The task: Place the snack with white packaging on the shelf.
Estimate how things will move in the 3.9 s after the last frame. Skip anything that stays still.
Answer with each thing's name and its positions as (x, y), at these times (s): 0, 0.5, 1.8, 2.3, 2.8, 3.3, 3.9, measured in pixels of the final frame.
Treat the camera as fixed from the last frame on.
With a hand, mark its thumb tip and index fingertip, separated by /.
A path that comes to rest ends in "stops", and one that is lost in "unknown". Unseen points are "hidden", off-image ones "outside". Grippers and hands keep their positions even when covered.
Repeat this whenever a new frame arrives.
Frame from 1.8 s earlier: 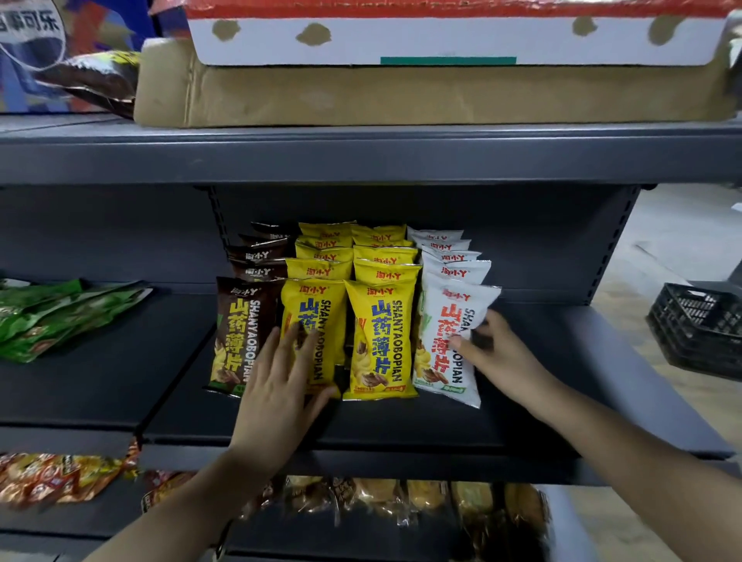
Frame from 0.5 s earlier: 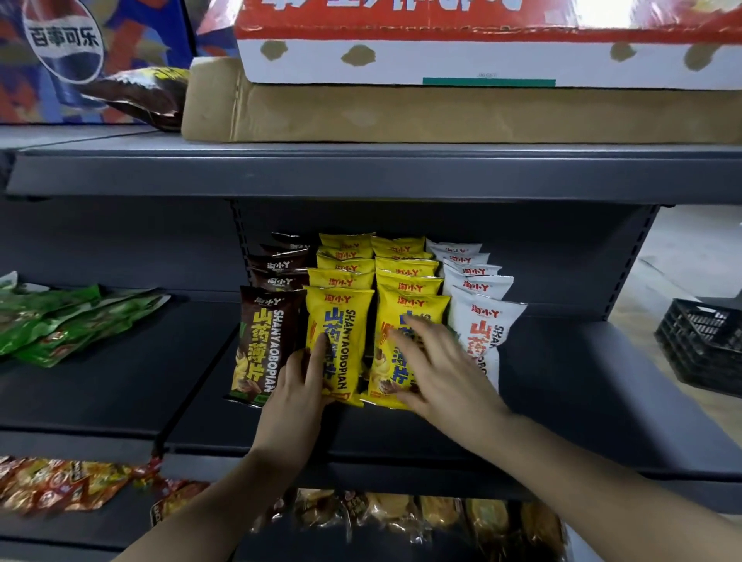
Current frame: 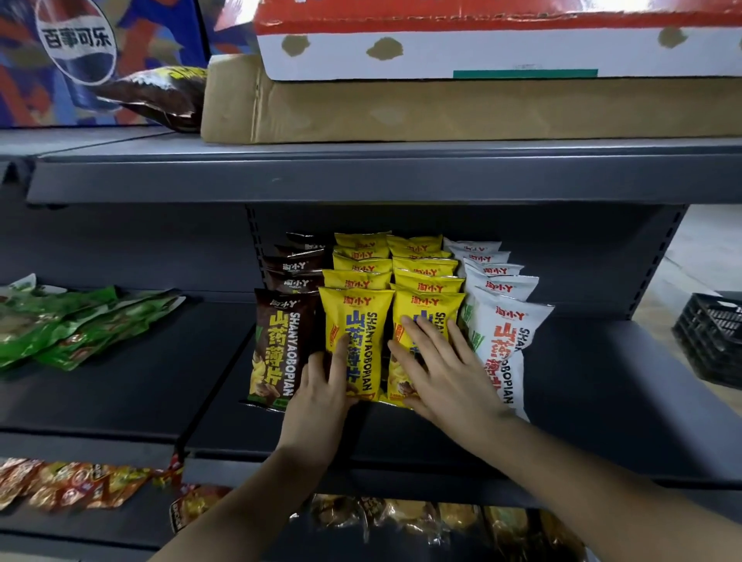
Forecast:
left hand: (358, 412)/(342, 338) (319, 379)/(251, 331) (482, 429)/(484, 368) (539, 426)/(475, 360) (513, 390)/(476, 339) (531, 450)/(506, 400) outside
right hand: (409, 407)/(401, 341) (353, 392)/(339, 341) (510, 348)/(522, 330) (526, 290)/(524, 311) (505, 338)/(491, 342) (538, 385)/(542, 424) outside

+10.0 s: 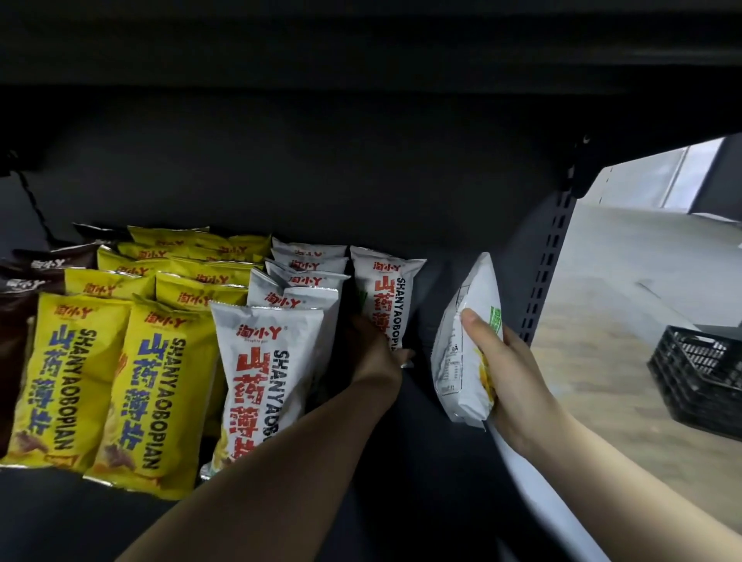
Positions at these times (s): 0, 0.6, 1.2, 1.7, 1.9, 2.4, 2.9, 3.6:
white yam chip bag: (384, 301) (388, 297) (377, 258) stops
white yam chip bag: (466, 343) (459, 336) (410, 336) (384, 305) (384, 304) (385, 310) (382, 312) (383, 306)
left hand: (409, 349)/(352, 318) (395, 341)/(394, 282) (389, 385)/(381, 301) (395, 338)/(346, 298) (380, 343)/(351, 317) (401, 363)/(350, 293) (405, 359)/(346, 305) (396, 359)/(346, 312)
right hand: (463, 315)/(451, 312) (453, 306)/(448, 312) (406, 327)/(399, 320) (378, 318)/(379, 313) (390, 321)/(397, 303) (403, 270)/(399, 276) (361, 305)/(385, 319) (380, 354)/(390, 345)

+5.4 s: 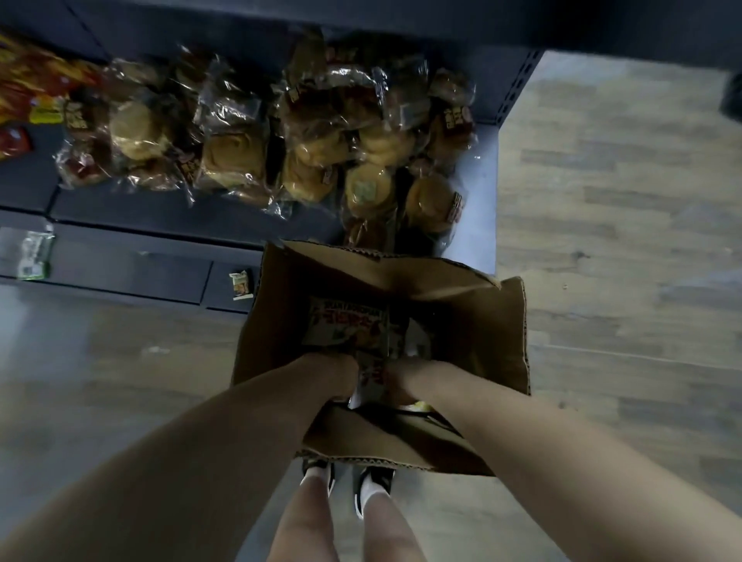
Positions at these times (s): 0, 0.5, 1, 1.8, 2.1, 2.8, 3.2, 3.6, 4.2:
white yam chip bag: (345, 327) (345, 327) (357, 373) (361, 336) (343, 353) (333, 357) (304, 290) hidden hidden
white yam chip bag: (377, 380) (389, 363) (401, 349) (393, 352) (380, 362) (395, 401) (383, 397) (501, 292) hidden

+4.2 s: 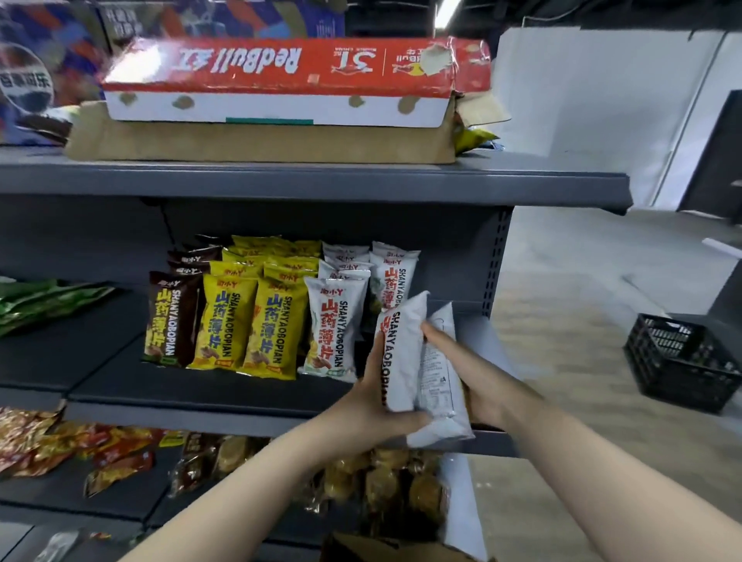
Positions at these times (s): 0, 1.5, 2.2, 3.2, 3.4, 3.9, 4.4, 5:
white yam chip bag: (401, 351) (386, 299) (390, 296) (392, 268) stops
white yam chip bag: (441, 380) (416, 314) (430, 311) (405, 319) (399, 304) (390, 305) stops
left hand: (434, 412)/(386, 320) (402, 333)/(359, 300) (408, 319)/(397, 281) (391, 339)/(393, 296) (406, 342)/(368, 296) (406, 336)/(365, 311) (410, 338)/(363, 299) (399, 337)/(369, 298)
right hand: (417, 326)/(396, 342) (397, 288)/(421, 273) (420, 282)/(439, 276) (391, 325)/(402, 303) (375, 307)/(389, 300) (391, 295)/(399, 300) (382, 322)/(404, 295) (381, 325)/(385, 317)

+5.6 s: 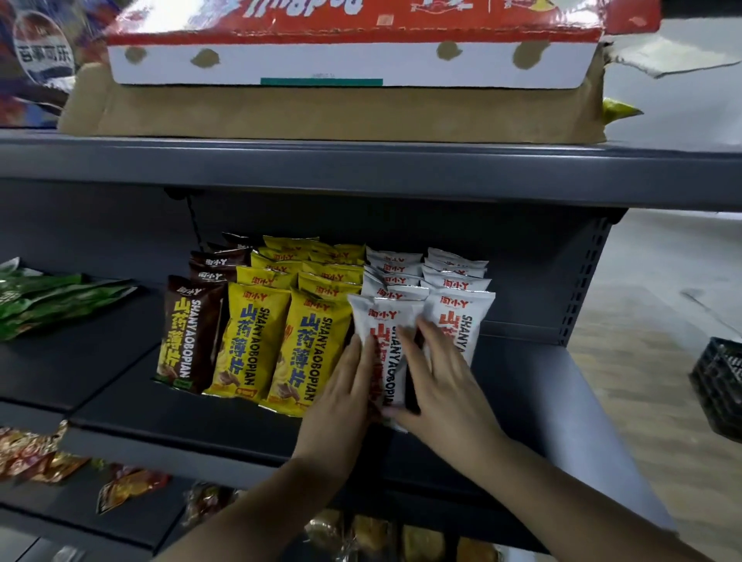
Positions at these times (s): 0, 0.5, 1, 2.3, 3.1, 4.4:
white yam chip bag: (385, 357) (382, 348) (375, 350) (370, 365) (370, 365) hidden
left hand: (383, 411)/(368, 331) (362, 397)/(355, 328) (332, 373)/(308, 319) outside outside outside
right hand: (381, 410)/(404, 329) (369, 411)/(381, 327) (357, 403)/(358, 330) outside outside outside

